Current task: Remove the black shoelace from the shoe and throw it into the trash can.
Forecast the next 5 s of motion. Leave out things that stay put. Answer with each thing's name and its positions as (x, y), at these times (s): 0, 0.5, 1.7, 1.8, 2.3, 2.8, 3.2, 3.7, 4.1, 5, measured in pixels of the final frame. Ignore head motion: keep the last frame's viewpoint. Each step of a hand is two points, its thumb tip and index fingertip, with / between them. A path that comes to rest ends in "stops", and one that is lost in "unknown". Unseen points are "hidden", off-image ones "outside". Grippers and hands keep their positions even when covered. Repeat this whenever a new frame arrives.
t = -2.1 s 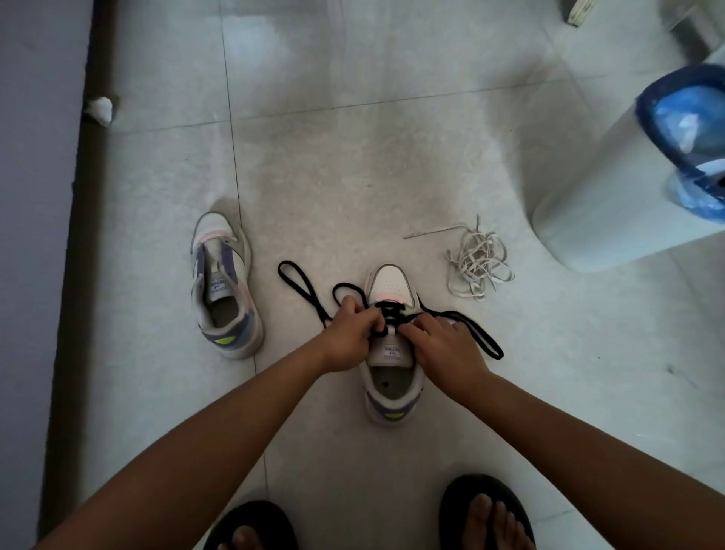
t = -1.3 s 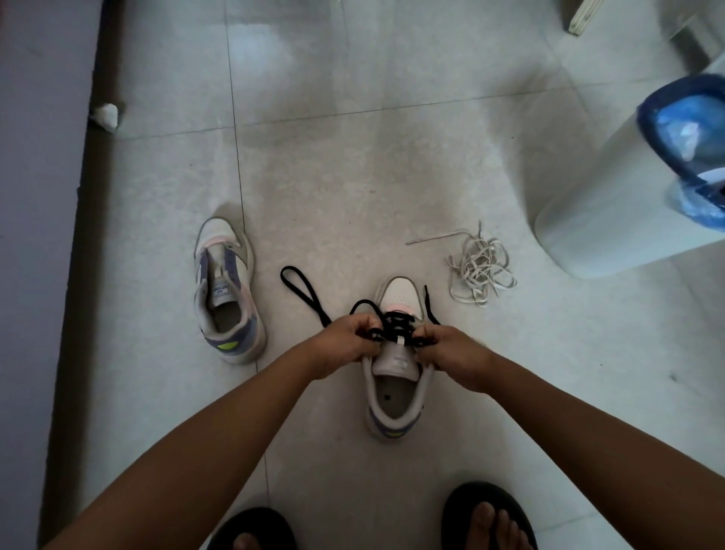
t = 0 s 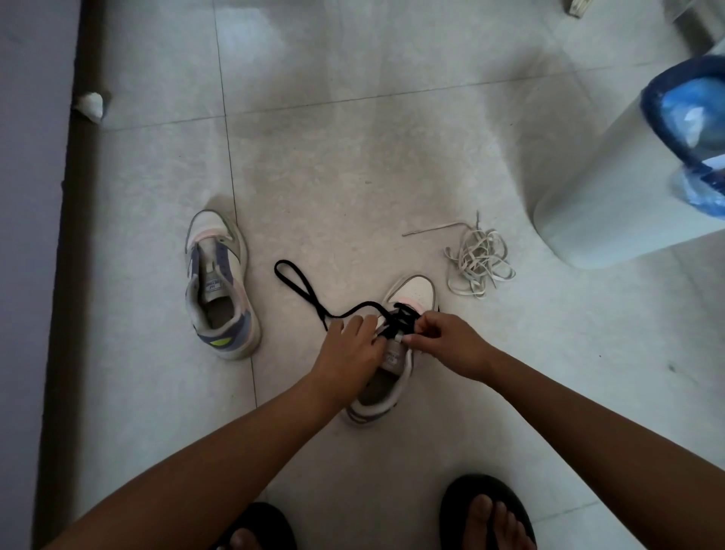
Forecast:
white and purple sneaker: (391, 349) (395, 349) (389, 348) (389, 348) (389, 348) (389, 348) (389, 348) (389, 348) (360, 327) (398, 328)
black shoelace: (399, 321) (404, 320) (385, 320) (385, 323) (385, 317) (384, 297) (384, 291) (376, 294) (351, 301) (395, 298)
left hand: (364, 365)/(367, 353) (387, 346)/(384, 335) (366, 313)/(375, 346) (346, 298)/(356, 316) (317, 279)/(340, 290) (274, 262)/(288, 270) (284, 319)/(284, 327) (303, 402)/(303, 392) (310, 384)/(305, 360) (396, 315)/(374, 295)
right hand: (403, 337)/(418, 341) (408, 333)/(413, 338) (430, 304)/(413, 330) (439, 294)/(426, 318) (467, 275)/(459, 281) (539, 234)/(529, 227) (517, 271)/(518, 271) (466, 293)/(476, 305) (371, 313)/(383, 295) (401, 316)/(411, 289)

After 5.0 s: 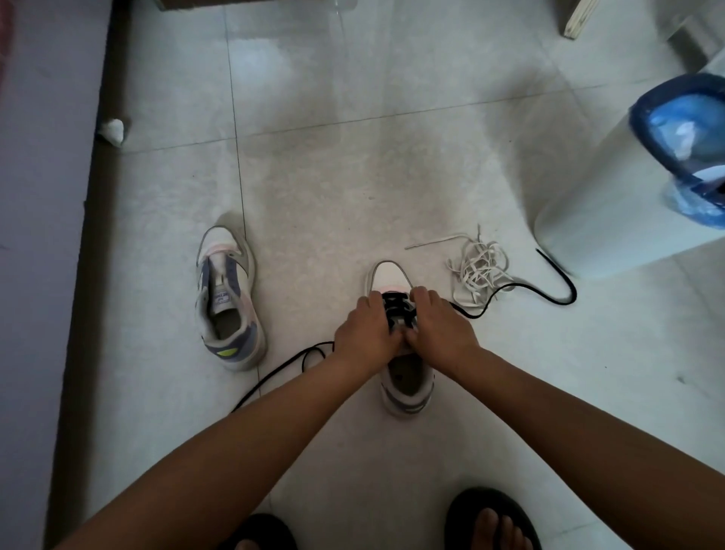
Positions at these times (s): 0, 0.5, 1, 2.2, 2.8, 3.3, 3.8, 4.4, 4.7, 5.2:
white and purple sneaker: (400, 338) (401, 337) (398, 336) (388, 352) (397, 343) (409, 338) (408, 346) (410, 342) (408, 342) (409, 334)
black shoelace: (398, 308) (398, 311) (419, 359) (392, 290) (392, 284) (396, 286) (395, 298) (393, 298) (389, 296) (392, 316)
left hand: (398, 325)/(377, 306) (404, 339)/(392, 352) (422, 416)/(422, 400) (365, 365)/(365, 352) (364, 348)/(365, 359) (383, 358)/(386, 349) (382, 352)/(383, 353) (381, 366)/(380, 358) (392, 380)/(381, 357) (333, 373)/(349, 375)
right hand: (403, 327)/(413, 300) (407, 322)/(428, 339) (414, 360)/(411, 390) (397, 327)/(406, 319) (408, 346)/(415, 339) (422, 346)/(421, 336) (427, 337)/(433, 335) (424, 338)/(433, 336) (417, 341)/(425, 338) (422, 333)/(431, 331)

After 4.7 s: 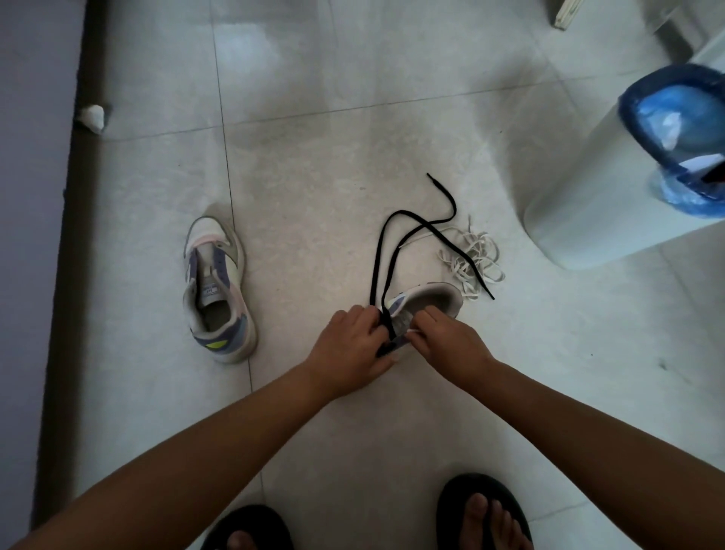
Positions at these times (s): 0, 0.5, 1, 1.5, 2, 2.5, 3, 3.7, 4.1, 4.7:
white and purple sneaker: (400, 332) (401, 325) (399, 322) (398, 325) (397, 320) (399, 316) (398, 316) (408, 308) (380, 340) (367, 346)
black shoelace: (381, 287) (384, 306) (379, 288) (380, 318) (381, 302) (384, 291) (380, 314) (387, 299) (382, 309) (386, 317)
left hand: (384, 370)/(374, 347) (326, 364)/(341, 365) (398, 330)/(401, 320) (321, 442)/(320, 422) (383, 343)/(384, 334) (389, 324)/(395, 315) (328, 456)/(318, 447) (285, 506)/(273, 501) (339, 343)/(315, 345) (335, 341)/(342, 326)
right hand: (409, 331)/(416, 328) (414, 323)/(423, 321) (413, 322)/(421, 321) (411, 322)/(419, 320) (411, 317)/(419, 316) (412, 314)/(420, 315) (410, 311)/(420, 310) (421, 306)/(428, 306) (391, 328)/(389, 337) (423, 328)/(429, 319)

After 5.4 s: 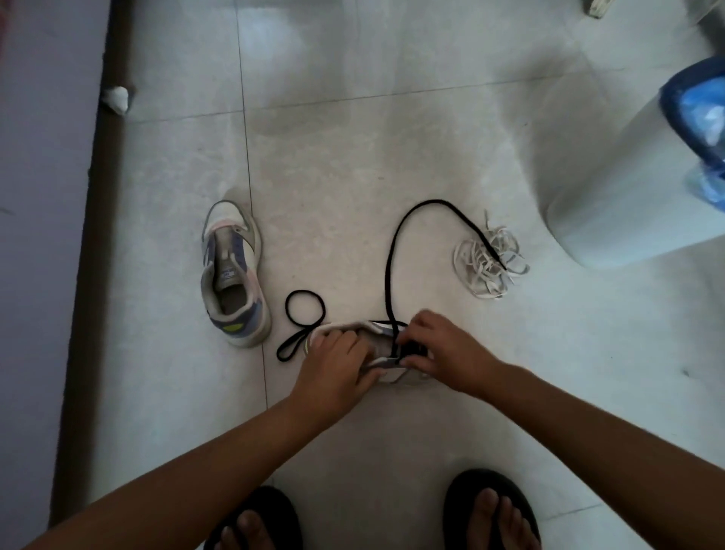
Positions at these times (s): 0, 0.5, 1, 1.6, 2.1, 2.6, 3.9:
white and purple sneaker: (379, 352) (379, 335) (379, 330) (379, 323) (381, 334) (374, 321) (367, 314)
black shoelace: (397, 329) (398, 316) (404, 302) (404, 300) (406, 330) (401, 311) (395, 322)
left hand: (377, 373)/(363, 363) (376, 333)/(366, 333) (374, 325)/(366, 324) (373, 320)/(366, 323) (373, 316)/(366, 318) (366, 313)/(359, 317) (364, 309)/(357, 315)
right hand: (404, 357)/(400, 340) (408, 341)/(401, 338) (398, 372)/(401, 350) (399, 370)/(405, 354) (438, 412)/(434, 392) (393, 369)/(398, 357) (388, 347)/(400, 335)

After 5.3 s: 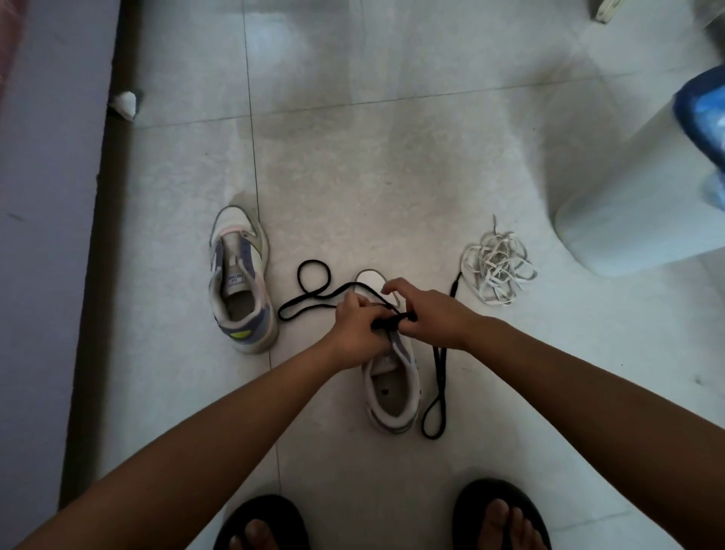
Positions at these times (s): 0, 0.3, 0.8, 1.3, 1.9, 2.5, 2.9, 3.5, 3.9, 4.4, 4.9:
white and purple sneaker: (386, 353) (386, 352) (384, 354) (382, 328) (400, 328) (406, 335) (406, 338) (403, 333) (403, 324) stops
black shoelace: (390, 321) (384, 318) (443, 284) (499, 283) (439, 293) (434, 288) (432, 288) (423, 284) (396, 304) (404, 289) (400, 291)
left hand: (386, 335)/(391, 312) (380, 336)/(380, 312) (384, 342)/(379, 327) (408, 357)/(385, 321) (360, 341)/(365, 333) (380, 348)/(378, 349) (382, 379)/(380, 364) (394, 367)/(378, 351) (355, 349)/(344, 350) (382, 338)/(380, 344) (382, 349)/(382, 347)
right hand: (398, 322)/(387, 299) (397, 312)/(373, 292) (512, 241)/(513, 242) (578, 279)/(575, 289) (413, 350)/(422, 330) (433, 335)/(442, 329) (431, 349)/(432, 336) (440, 350)/(429, 328) (442, 338)/(435, 325) (435, 344)/(429, 325) (441, 343)/(429, 324)

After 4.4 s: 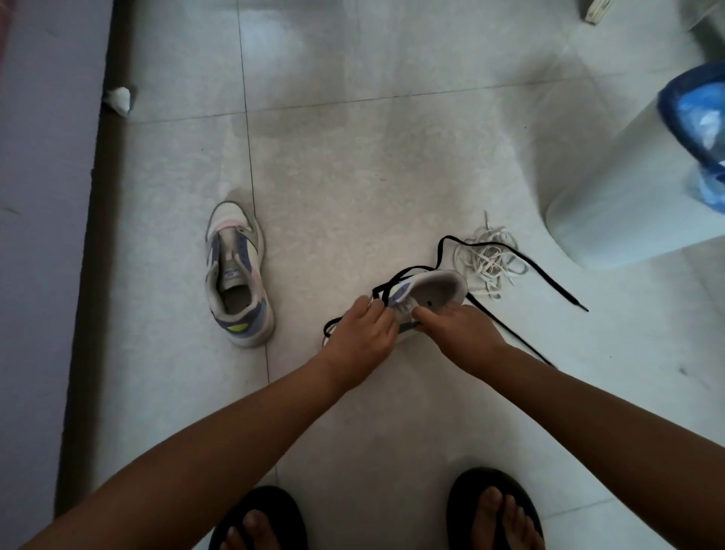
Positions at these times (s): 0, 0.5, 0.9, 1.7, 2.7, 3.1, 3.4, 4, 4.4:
black shoelace: (399, 282) (395, 284) (384, 307) (381, 309) (377, 317) (376, 318) (394, 323) (399, 323) (403, 312)
left hand: (378, 331)/(376, 336) (377, 342)/(378, 339) (320, 341)/(321, 348) (314, 363)/(322, 362) (340, 360)/(355, 349) (339, 410)/(315, 399) (381, 320)/(383, 302) (380, 303)/(401, 287) (396, 323)/(411, 289)
right hand: (429, 337)/(423, 318) (436, 336)/(424, 317) (435, 336)/(430, 323) (430, 327)/(420, 312) (434, 331)/(424, 313) (426, 322)/(420, 308) (444, 303)/(435, 289) (403, 330)/(411, 321) (402, 325)/(403, 321)

